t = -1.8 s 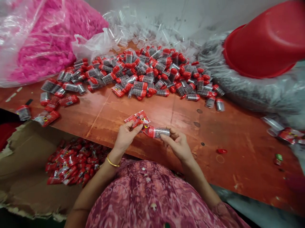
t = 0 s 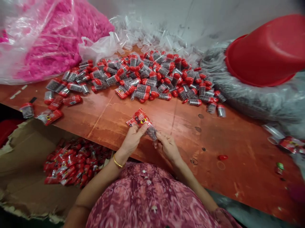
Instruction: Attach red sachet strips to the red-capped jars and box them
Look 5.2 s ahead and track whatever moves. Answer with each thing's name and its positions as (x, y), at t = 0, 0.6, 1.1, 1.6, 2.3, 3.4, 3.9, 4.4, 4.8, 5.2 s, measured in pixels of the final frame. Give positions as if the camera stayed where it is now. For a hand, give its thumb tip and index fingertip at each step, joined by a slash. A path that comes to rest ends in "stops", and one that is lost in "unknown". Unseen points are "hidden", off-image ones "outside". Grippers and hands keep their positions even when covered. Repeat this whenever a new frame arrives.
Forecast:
clear jar with red cap: (150, 131) (148, 130) (145, 129) (139, 129) (137, 133) hidden hidden hidden hidden hidden
red printed sachet sleeve: (143, 122) (140, 121) (140, 123) (136, 126) (137, 135) hidden hidden hidden hidden hidden
left hand: (149, 124)/(152, 127) (147, 123)/(149, 124) (149, 126)/(151, 125) (145, 128)/(148, 129) (146, 141)/(143, 141) (66, 156)/(59, 154) (145, 123)/(145, 117) (145, 123)/(145, 119) (143, 121)/(144, 118) (145, 121)/(143, 113)
right hand: (156, 133)/(156, 142) (151, 134)/(149, 140) (148, 133)/(146, 139) (143, 134)/(150, 141) (138, 128)/(135, 124) (144, 100)/(141, 95) (167, 117)/(164, 112) (155, 127)/(153, 124) (154, 127)/(152, 124) (150, 121)/(148, 123)

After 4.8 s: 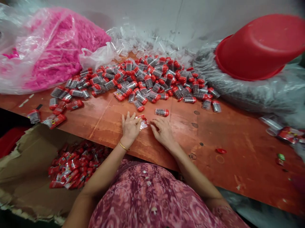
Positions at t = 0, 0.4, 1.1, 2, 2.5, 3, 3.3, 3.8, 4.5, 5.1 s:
clear jar with red cap: (162, 112) (162, 112) (162, 112) (167, 124) (165, 129) (159, 133) (159, 133) (157, 134) (151, 129) (150, 128)
left hand: (141, 120)/(142, 118) (142, 119)/(140, 113) (146, 122)/(143, 123) (143, 120)/(139, 125) (145, 120)/(142, 125) (146, 121)/(143, 128) (146, 120)/(143, 128) (148, 123)/(145, 130) (149, 124)/(146, 125) (148, 124)/(145, 124)
right hand: (152, 125)/(150, 122) (147, 119)/(145, 121) (147, 120)/(146, 129) (165, 128)/(170, 121) (165, 132)/(161, 126) (161, 135)/(153, 131) (162, 136)/(155, 129) (161, 138)/(152, 132) (152, 135)/(149, 123) (149, 130)/(148, 125)

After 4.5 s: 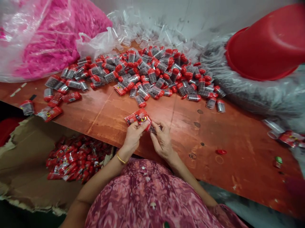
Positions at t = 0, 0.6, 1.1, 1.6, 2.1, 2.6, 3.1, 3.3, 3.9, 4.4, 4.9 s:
clear jar with red cap: (152, 127) (152, 126) (150, 126) (150, 128) (149, 125) (145, 125) (145, 124) (141, 125) (79, 132) hidden hidden
red printed sachet sleeve: (142, 118) (142, 117) (140, 115) (138, 119) (139, 117) (138, 117) (138, 118) (133, 118) (79, 131) hidden hidden
clear jar with red cap: (141, 101) (141, 101) (141, 101) (141, 101) (141, 101) (141, 101) (141, 101) (141, 101) (152, 107) (162, 113) (164, 113)
left hand: (151, 122)/(148, 122) (149, 121)/(146, 121) (145, 121)/(147, 124) (151, 123)/(150, 122) (147, 121)/(148, 127) (139, 118)/(144, 126) (145, 120)/(148, 122) (139, 118)/(145, 122) (91, 133)/(92, 138) (119, 127)/(117, 120) (143, 116)/(144, 116)
right hand: (153, 133)/(151, 121) (150, 128)/(150, 123) (151, 128)/(150, 128) (148, 131)/(147, 129) (149, 127)/(147, 127) (149, 128)/(146, 130) (146, 129)/(144, 129) (146, 130)/(143, 132) (142, 105)/(134, 104) (161, 120)/(157, 116) (152, 123)/(149, 121)

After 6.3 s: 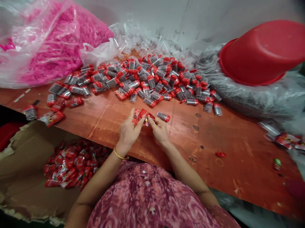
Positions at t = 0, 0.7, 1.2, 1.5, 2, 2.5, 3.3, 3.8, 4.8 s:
clear jar with red cap: (163, 117) (163, 117) (160, 115) (162, 123) (162, 124) (162, 126) (160, 138) (159, 141) (151, 133)
red printed sachet sleeve: (145, 116) (141, 118) (142, 119) (141, 120) (145, 127) (141, 128) (145, 129) (145, 130) (144, 124)
left hand: (142, 119)/(138, 112) (147, 120)/(145, 124) (143, 116)/(141, 119) (140, 117)/(140, 121) (146, 124)/(144, 127) (141, 123)/(139, 125) (144, 124)/(143, 127) (146, 125)/(143, 128) (149, 128)/(145, 124)
right hand: (147, 118)/(147, 124) (147, 121)/(145, 127) (155, 113)/(158, 113) (158, 130)/(156, 128) (155, 132)/(154, 126) (153, 129)/(157, 123) (162, 142)/(158, 140) (162, 144)/(157, 143) (155, 134)/(150, 133)

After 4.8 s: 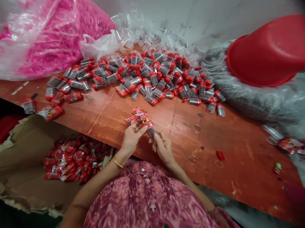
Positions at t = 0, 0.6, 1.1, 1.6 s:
red printed sachet sleeve: (145, 122) (142, 117) (140, 119) (139, 121)
right hand: (155, 133)/(150, 131) (150, 131)/(148, 129) (148, 131)/(146, 132) (147, 130)/(145, 133)

